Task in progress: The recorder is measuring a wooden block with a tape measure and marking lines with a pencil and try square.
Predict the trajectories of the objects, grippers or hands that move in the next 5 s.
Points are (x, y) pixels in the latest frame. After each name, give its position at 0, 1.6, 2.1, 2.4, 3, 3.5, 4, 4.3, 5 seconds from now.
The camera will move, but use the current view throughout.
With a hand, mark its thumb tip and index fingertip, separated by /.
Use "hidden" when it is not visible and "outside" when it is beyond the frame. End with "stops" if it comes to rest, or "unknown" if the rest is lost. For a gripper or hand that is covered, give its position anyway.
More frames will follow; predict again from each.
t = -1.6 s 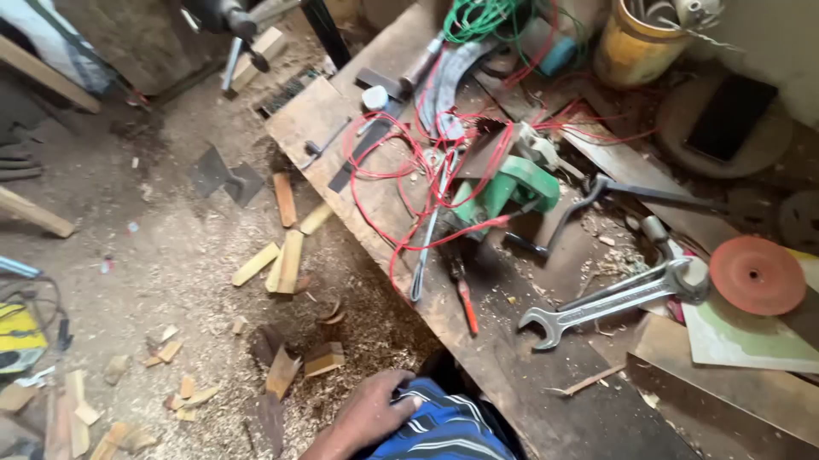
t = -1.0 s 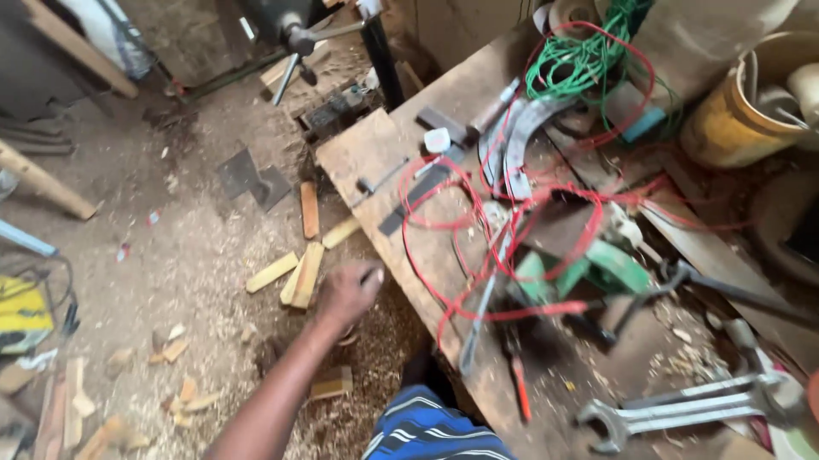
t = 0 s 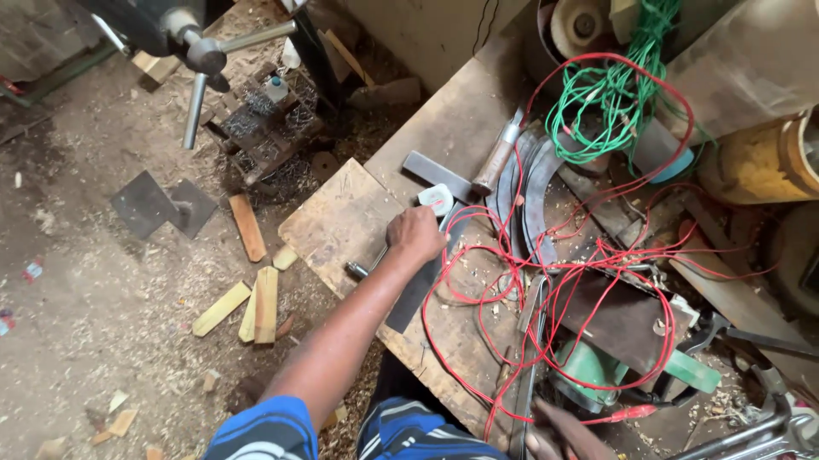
metal try square: (443, 235) (463, 332) hidden hidden hidden hidden hidden hidden hidden
light blue pencil: (449, 217) (480, 300) hidden hidden hidden hidden hidden hidden hidden
blue and white tape measure: (435, 199) hidden hidden outside outside outside outside outside hidden
left hand: (448, 239)/(428, 229) (422, 341)/(406, 344) unknown

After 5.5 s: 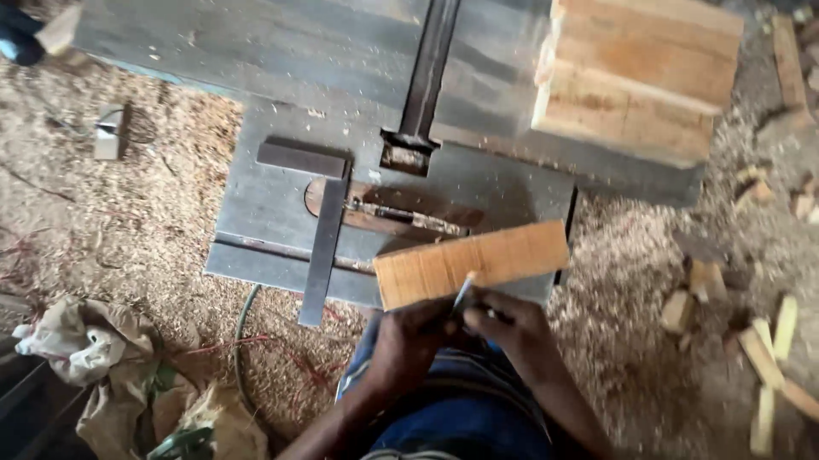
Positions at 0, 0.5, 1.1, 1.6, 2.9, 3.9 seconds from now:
light blue pencil: (462, 295) (473, 332) (495, 307) hidden (611, 236) (576, 218)
blue and white tape measure: hidden (461, 314) (465, 331) (468, 304) (397, 269) (402, 266)
left hand: (451, 329)/(461, 307) (421, 284)/(466, 283) (471, 318)/(470, 295) (482, 317)/(469, 285) (409, 251)/(404, 251) (413, 248)/(409, 247)
right hand: (473, 316)/(466, 308) (483, 326)/(471, 313) (474, 333)/(476, 297) (495, 311)/(490, 292) (590, 232)/(572, 223) (554, 217)/(552, 211)

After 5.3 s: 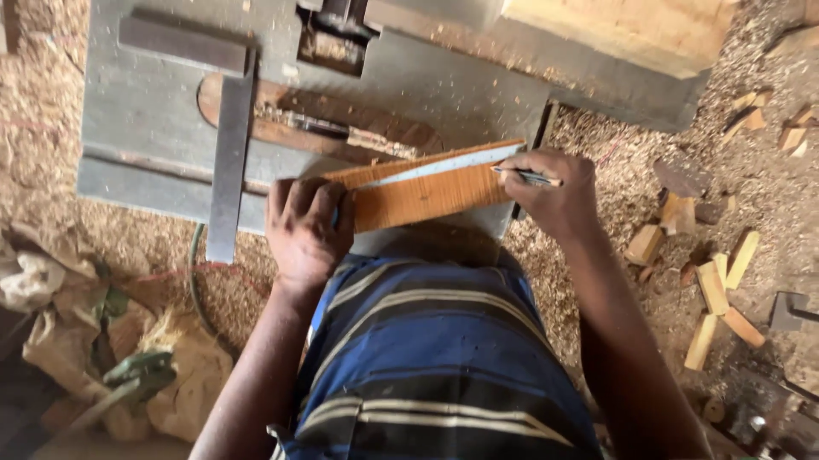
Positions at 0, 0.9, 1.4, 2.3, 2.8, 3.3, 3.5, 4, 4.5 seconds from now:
light blue pencil: (529, 175) (479, 29) (639, 177) (539, 180) (533, 183) (522, 188) (518, 186) (521, 201) (536, 191)
blue and white tape measure: (334, 213) (188, 287) (338, 218) (338, 222) (340, 222) (338, 222) (339, 222) stops
rectangular wooden block: (420, 189) (396, 62) (423, 58) stops
rectangular wooden block: hidden (407, 199) (414, 182) (405, 186) stops
left hand: (348, 190)/(342, 189) (206, 250)/(198, 254) (359, 210)/(349, 211) (350, 202)/(346, 202) (351, 204)/(348, 206) (350, 202)/(345, 200) (350, 200)/(346, 200) (349, 208)/(347, 211) (348, 208)/(344, 207)
right hand: (509, 180)/(509, 170) (451, 110)/(469, 38) (638, 167)/(622, 160) (519, 174)/(516, 168) (513, 184)/(514, 179) (502, 182)/(499, 177) (499, 181)/(497, 174) (503, 199)/(503, 190) (515, 186)/(517, 185)

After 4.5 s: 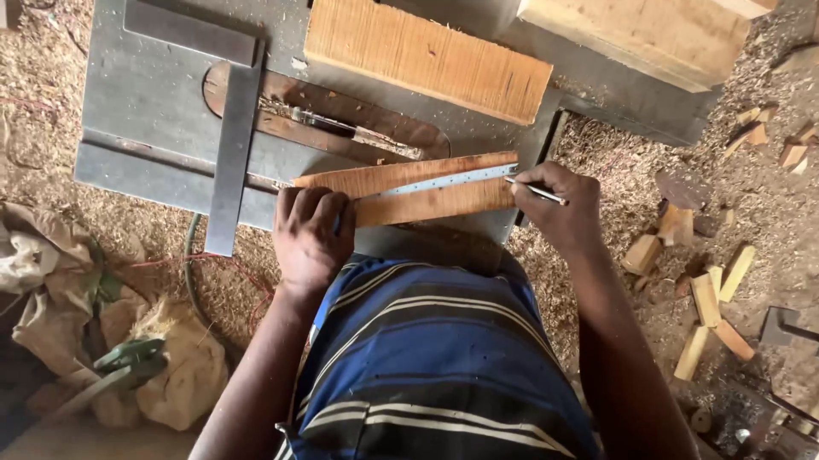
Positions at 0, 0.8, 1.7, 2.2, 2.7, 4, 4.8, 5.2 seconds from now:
metal try square: (238, 130) (238, 130) (283, 117) (216, 112) (449, 202) (506, 242) stops
light blue pencil: (537, 192) (573, 236) (546, 339) (557, 321) (532, 175) (563, 260) (534, 266) (540, 261)
blue and white tape measure: (337, 222) (277, 205) (230, 128) stops
rectangular wooden block: (406, 190) (406, 190) (406, 190) (406, 190) (471, 189) (472, 207) (463, 212) (465, 207)
left hand: (348, 201)/(344, 201) (307, 194)/(295, 189) (239, 43)/(241, 21) (104, 62)/(91, 25) (369, 156)/(373, 128) (500, 206)/(464, 164) (500, 207)/(462, 171) (502, 205)/(471, 169)
right hand: (517, 186)/(518, 185) (541, 240)/(544, 234) (532, 334)/(530, 329) (537, 294)/(535, 284) (516, 169)/(524, 151) (567, 255)/(563, 247) (535, 258)/(537, 243) (536, 256)/(540, 249)

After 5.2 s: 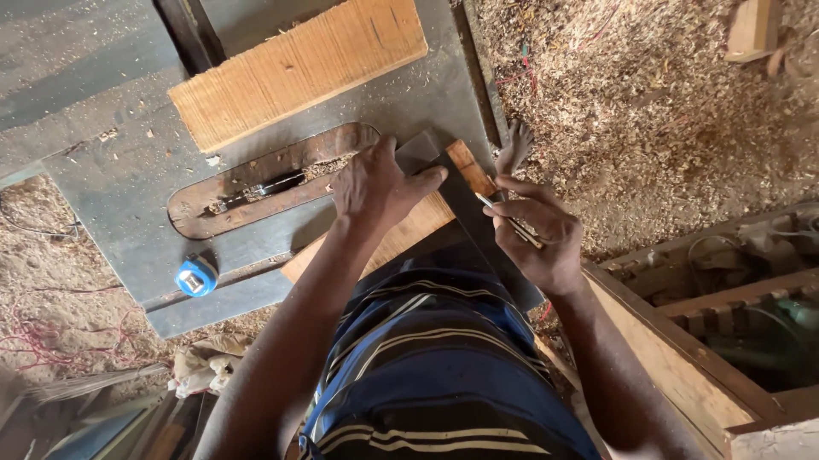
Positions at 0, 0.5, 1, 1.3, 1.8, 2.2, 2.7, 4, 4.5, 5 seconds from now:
metal try square: (467, 211) (466, 215) (474, 214) (446, 88) (435, 183) (444, 199) (446, 204) (435, 207) (436, 207) (425, 216)
light blue pencil: (507, 218) (512, 217) (530, 229) (618, 223) hidden hidden hidden (508, 158) (486, 156) hidden
left hand: (443, 177)/(397, 160) (441, 177)/(394, 145) (437, 175)/(398, 150) (395, 119)/(388, 117) (578, 364)/(555, 305) (427, 246)/(406, 208) (428, 237)/(405, 209) (422, 232)/(403, 211) stops
right hand: (501, 215)/(497, 208) (490, 197)/(495, 196) (521, 218)/(518, 216) (588, 205)/(585, 184) (554, 157)/(549, 155) (531, 166)/(529, 173) (531, 179)/(531, 172) (500, 154)/(494, 149) (469, 161)/(477, 176) (455, 179)/(460, 183)

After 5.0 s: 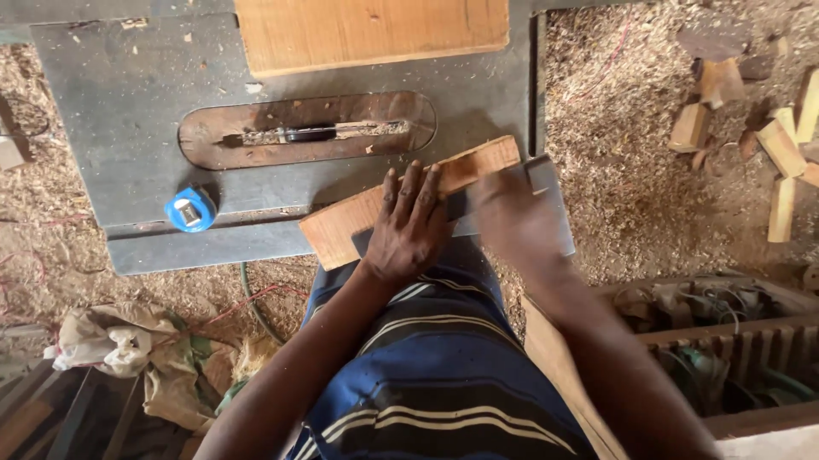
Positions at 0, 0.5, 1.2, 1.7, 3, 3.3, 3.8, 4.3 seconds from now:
metal try square: (461, 203) (475, 194) (457, 165) (455, 167) (441, 239) (449, 241) (466, 224) (504, 208)
light blue pencil: hidden hidden (573, 185) (572, 187) hidden hidden (575, 232) (561, 278)
left hand: (450, 219)/(440, 193) (448, 219)/(437, 192) (430, 182)/(425, 161) (426, 179)/(424, 165) (504, 187)/(508, 171) (495, 177)/(496, 163) (435, 227)/(424, 208) (504, 203)/(449, 138)
right hand: (492, 176)/(493, 181) (597, 183)/(581, 182) (560, 167)/(552, 168) (559, 166)/(554, 164) (262, 230)/(255, 213) (258, 224)/(253, 203) (535, 218)/(533, 211) (545, 258)/(532, 253)

